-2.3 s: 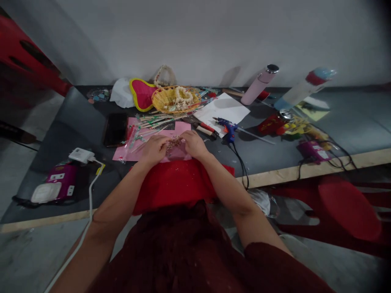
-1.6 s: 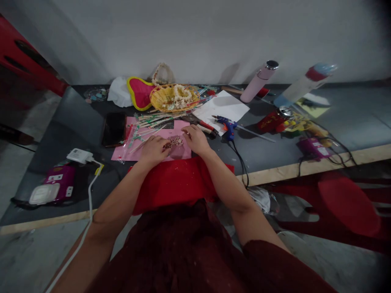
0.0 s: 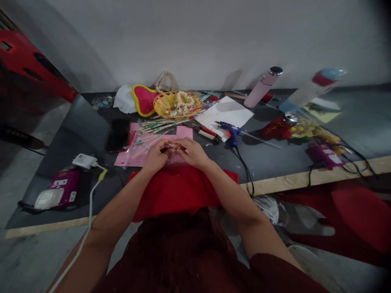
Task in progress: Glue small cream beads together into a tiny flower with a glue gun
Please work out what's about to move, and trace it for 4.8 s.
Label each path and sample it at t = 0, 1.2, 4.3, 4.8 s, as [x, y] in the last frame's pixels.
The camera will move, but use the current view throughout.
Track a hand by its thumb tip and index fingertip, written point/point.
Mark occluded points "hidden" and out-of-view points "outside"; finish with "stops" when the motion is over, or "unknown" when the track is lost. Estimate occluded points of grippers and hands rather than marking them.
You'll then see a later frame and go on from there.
blue hot glue gun: [231, 130] [232, 130] hidden [189, 139]
tiny cream bead flower: [167, 146] [164, 140] stops
left hand: [174, 150]/[175, 143] [165, 140]/[167, 140] [165, 141]/[164, 137] [166, 140]/[164, 137]
right hand: [177, 150]/[172, 144] [230, 135]/[236, 143] unknown

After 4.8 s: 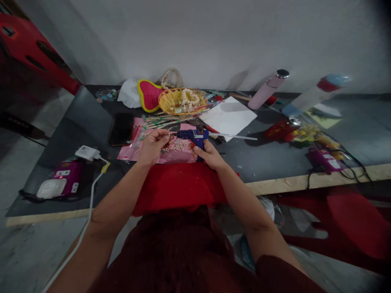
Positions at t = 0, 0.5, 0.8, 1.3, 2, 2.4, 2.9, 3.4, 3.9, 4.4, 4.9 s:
blue hot glue gun: [195, 136] [197, 135] [225, 125] [228, 127] [233, 129] stops
tiny cream bead flower: [169, 133] [169, 133] [168, 133] [166, 132] [167, 134] [172, 137] [177, 140] stops
left hand: [171, 136]/[169, 133] [171, 137]/[169, 133] [169, 136]/[167, 132] [168, 135]/[165, 131] [169, 135]/[167, 132] [173, 138]/[172, 136] [177, 142]/[177, 139] [179, 143]/[177, 140] [178, 144]/[178, 141] [177, 142]/[177, 140] [176, 141]/[175, 139]
right hand: [195, 147]/[193, 146] [196, 146]/[195, 144] [227, 125]/[221, 130] unknown

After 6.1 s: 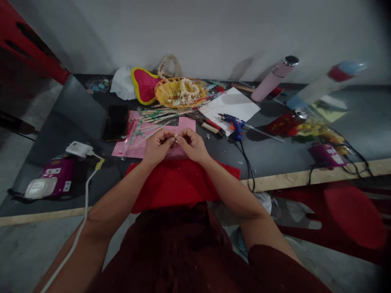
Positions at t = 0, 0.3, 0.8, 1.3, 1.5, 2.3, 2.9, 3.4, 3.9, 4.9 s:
blue hot glue gun: [235, 123] [235, 123] [235, 123] [235, 123] [235, 123] [235, 123] [236, 123] [249, 113] [198, 130] [198, 132]
tiny cream bead flower: [175, 138] [175, 137] [175, 136] [176, 137] [176, 137] [173, 134] [173, 134] [169, 133] [164, 128] [168, 129]
left hand: [176, 140]/[176, 136] [176, 139]/[175, 136] [175, 137]/[176, 133] [176, 139]/[178, 142] [176, 139]/[177, 142] [172, 134]/[173, 136] [172, 136]/[172, 135] [170, 134]/[169, 131] [165, 129]/[164, 129] [166, 131]/[165, 129]
right hand: [177, 138]/[179, 140] [178, 138]/[180, 139] [180, 138]/[178, 136] [179, 140]/[176, 140] [180, 140]/[176, 140] [189, 131]/[185, 126] [235, 129]/[241, 129] [242, 120]/[241, 121] [202, 141]/[197, 138] [200, 144]/[195, 142]

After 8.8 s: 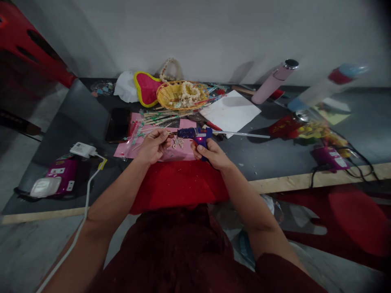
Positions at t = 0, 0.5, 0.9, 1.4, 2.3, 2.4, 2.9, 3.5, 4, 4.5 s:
blue hot glue gun: [197, 135] [198, 135] [197, 135] [197, 135] [229, 117] [233, 116] [234, 122] stops
tiny cream bead flower: [170, 133] [168, 133] [169, 133] [169, 134] [168, 133] [167, 132] [166, 131] [171, 134] [176, 138] [177, 139]
left hand: [169, 133]/[168, 133] [169, 132]/[167, 134] [170, 132]/[166, 134] [170, 133]/[167, 134] [168, 132]/[166, 132] [168, 132]/[165, 133] [167, 131]/[164, 133] [171, 132]/[167, 134] [176, 138]/[174, 139] [178, 139]/[175, 140]
right hand: [199, 147]/[196, 147] [199, 145]/[197, 146] [199, 147]/[196, 146] [199, 147]/[195, 146] [231, 116]/[227, 124] [233, 113]/[230, 123] [210, 128]/[208, 125] [186, 146]/[182, 146] [183, 139]/[182, 140] [182, 141]/[181, 142]

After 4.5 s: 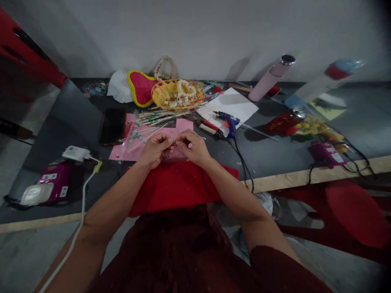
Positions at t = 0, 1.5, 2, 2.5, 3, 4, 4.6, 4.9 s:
left hand: [174, 140]/[171, 141] [174, 140]/[172, 142] [174, 141]/[174, 142] [174, 143]/[174, 141] [174, 142]/[174, 140] [174, 142]/[173, 141] [170, 139]/[170, 135] [167, 138]/[167, 133]
right hand: [178, 142]/[177, 143] [178, 144]/[175, 140] [179, 144]/[176, 143] [181, 143]/[176, 141] [180, 143]/[176, 141] [179, 143]/[175, 140] [201, 130]/[198, 126] [232, 125]/[238, 123]

